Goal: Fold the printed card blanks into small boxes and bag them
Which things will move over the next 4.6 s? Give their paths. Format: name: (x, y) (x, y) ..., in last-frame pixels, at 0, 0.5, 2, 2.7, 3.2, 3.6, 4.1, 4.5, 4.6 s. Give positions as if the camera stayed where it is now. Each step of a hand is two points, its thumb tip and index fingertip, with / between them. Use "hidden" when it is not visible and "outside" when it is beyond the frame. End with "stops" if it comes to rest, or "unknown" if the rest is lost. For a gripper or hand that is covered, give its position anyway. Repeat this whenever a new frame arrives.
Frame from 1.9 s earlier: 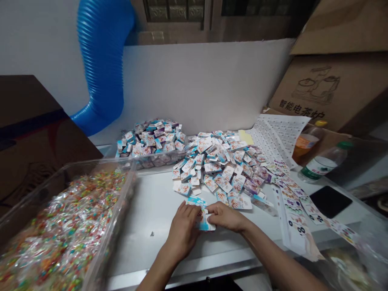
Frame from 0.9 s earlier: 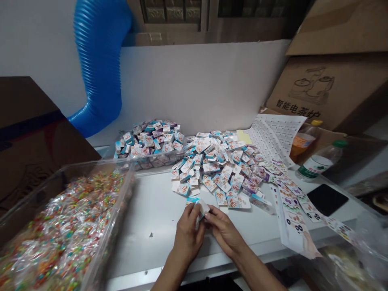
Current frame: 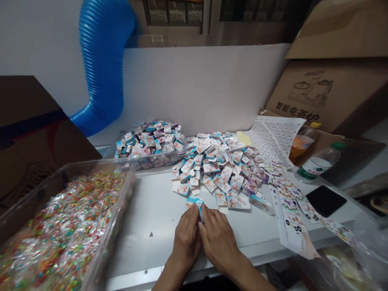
white and blue printed card box: hidden hidden (198, 203) (201, 210) stops
stack of flat printed card blanks: (192, 204) (192, 204) (193, 207) (196, 216) (196, 208) (195, 201) stops
left hand: (197, 224)/(200, 208) (198, 223)/(194, 206) (195, 212)/(200, 198) (189, 198)/(193, 205) (199, 219)/(200, 199) (196, 222)/(203, 205) (201, 217)/(202, 204) stops
right hand: (202, 223)/(198, 203) (211, 206)/(207, 193) (209, 204)/(200, 201) (208, 208)/(206, 197) (203, 205)/(203, 210) (205, 206)/(201, 204) (205, 211)/(200, 202) stops

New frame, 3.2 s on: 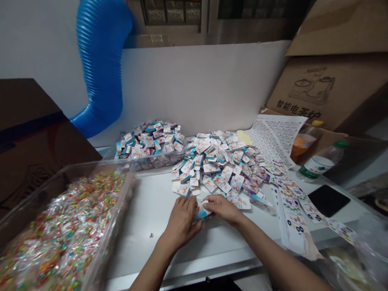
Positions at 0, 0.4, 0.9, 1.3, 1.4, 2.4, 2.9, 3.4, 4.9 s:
left hand: (199, 220)/(200, 200) (196, 223)/(203, 206) (201, 219)/(202, 205) (199, 220)/(199, 202) (199, 219)/(199, 203) (198, 215)/(191, 204) (198, 217)/(198, 203) (198, 227)/(205, 214) (201, 226)/(201, 208)
right hand: (203, 206)/(203, 211) (205, 207)/(201, 205) (205, 212)/(199, 203) (205, 210)/(200, 202) (205, 211)/(199, 201) (219, 182)/(217, 175) (208, 212)/(211, 218) (211, 218)/(206, 215) (205, 229)/(199, 210)

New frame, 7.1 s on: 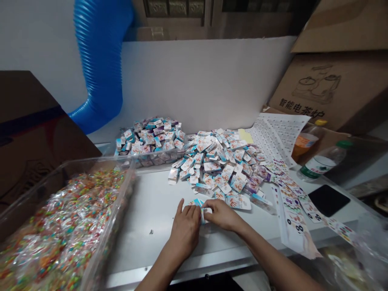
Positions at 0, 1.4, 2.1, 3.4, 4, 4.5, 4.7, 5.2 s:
white and blue printed card box: hidden hidden (197, 205) (201, 209) (203, 210) (201, 212) (205, 216) hidden
left hand: (195, 223)/(203, 211) (200, 221)/(202, 206) (194, 214)/(195, 204) (199, 219)/(200, 205) (201, 221)/(203, 205) (199, 223)/(202, 206) (201, 224)/(199, 204) (198, 219)/(199, 204)
right hand: (206, 215)/(201, 214) (204, 224)/(199, 204) (209, 204)/(205, 194) (206, 211)/(200, 202) (206, 213)/(201, 200) (204, 222)/(199, 204) (209, 209)/(204, 198) (212, 211)/(205, 199)

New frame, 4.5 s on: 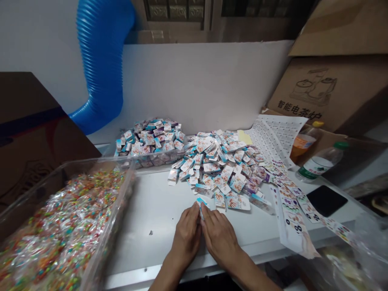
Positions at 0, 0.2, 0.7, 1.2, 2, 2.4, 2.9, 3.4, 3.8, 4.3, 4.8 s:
white and blue printed card box: hidden hidden hidden hidden hidden hidden hidden hidden (202, 210) (200, 228) (208, 266)
left hand: (198, 223)/(201, 206) (200, 224)/(199, 204) (198, 220)/(198, 204) (200, 220)/(204, 202) (202, 220)/(205, 206) (200, 221)/(201, 203) (200, 223)/(204, 209) (201, 228)/(203, 210) (199, 219)/(195, 202) (192, 217)/(197, 215) (195, 227)/(197, 223)
right hand: (204, 222)/(198, 204) (208, 209)/(204, 198) (211, 212)/(204, 199) (207, 211)/(204, 215) (208, 212)/(203, 204) (208, 212)/(201, 203) (209, 218)/(202, 210) (204, 229)/(202, 212) (226, 179)/(224, 172) (211, 210)/(204, 212) (207, 235)/(204, 232)

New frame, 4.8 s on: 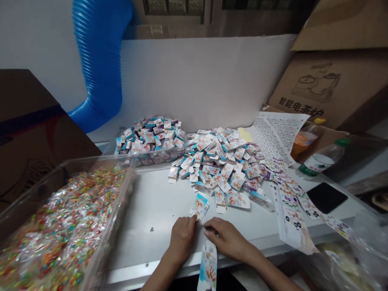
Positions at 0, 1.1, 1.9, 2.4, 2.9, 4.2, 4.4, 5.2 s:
white and blue printed card box: (208, 263) (202, 217) (203, 213) (203, 215) (204, 210) (198, 217) stops
left hand: (195, 225)/(197, 221) (201, 227)/(200, 208) (199, 225)/(200, 206) (199, 228)/(203, 207) (200, 221)/(203, 204) (205, 222)/(202, 213) (204, 222)/(202, 212) (201, 223)/(199, 206)
right hand: (207, 232)/(204, 230) (205, 213)/(200, 210) (204, 211)/(206, 214) (206, 215)/(201, 211) (206, 211)/(203, 209) (204, 211)/(195, 206) (203, 212)/(194, 207) (204, 218)/(193, 210)

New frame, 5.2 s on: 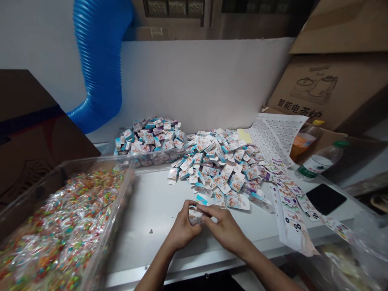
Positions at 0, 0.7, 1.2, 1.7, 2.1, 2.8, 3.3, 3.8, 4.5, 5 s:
white and blue printed card box: hidden hidden hidden hidden (193, 222) (203, 220) (200, 213) (202, 210) (200, 216) (207, 195)
stack of flat printed card blanks: (201, 200) (202, 206) (198, 217) (192, 211) stops
left hand: (201, 224)/(199, 207) (200, 212)/(193, 196) (197, 228)/(194, 217) (195, 223)/(200, 212) (198, 234)/(191, 216) (194, 228)/(199, 210) (197, 222)/(201, 208) (199, 218)/(203, 204) (201, 222)/(195, 202) (199, 222)/(187, 199)
right hand: (204, 220)/(193, 211) (220, 185)/(216, 177) (206, 229)/(201, 217) (205, 212)/(201, 212) (207, 214)/(205, 216) (204, 218)/(201, 216) (204, 210)/(200, 201) (206, 211)/(200, 201) (205, 219)/(198, 201) (215, 193)/(212, 185)

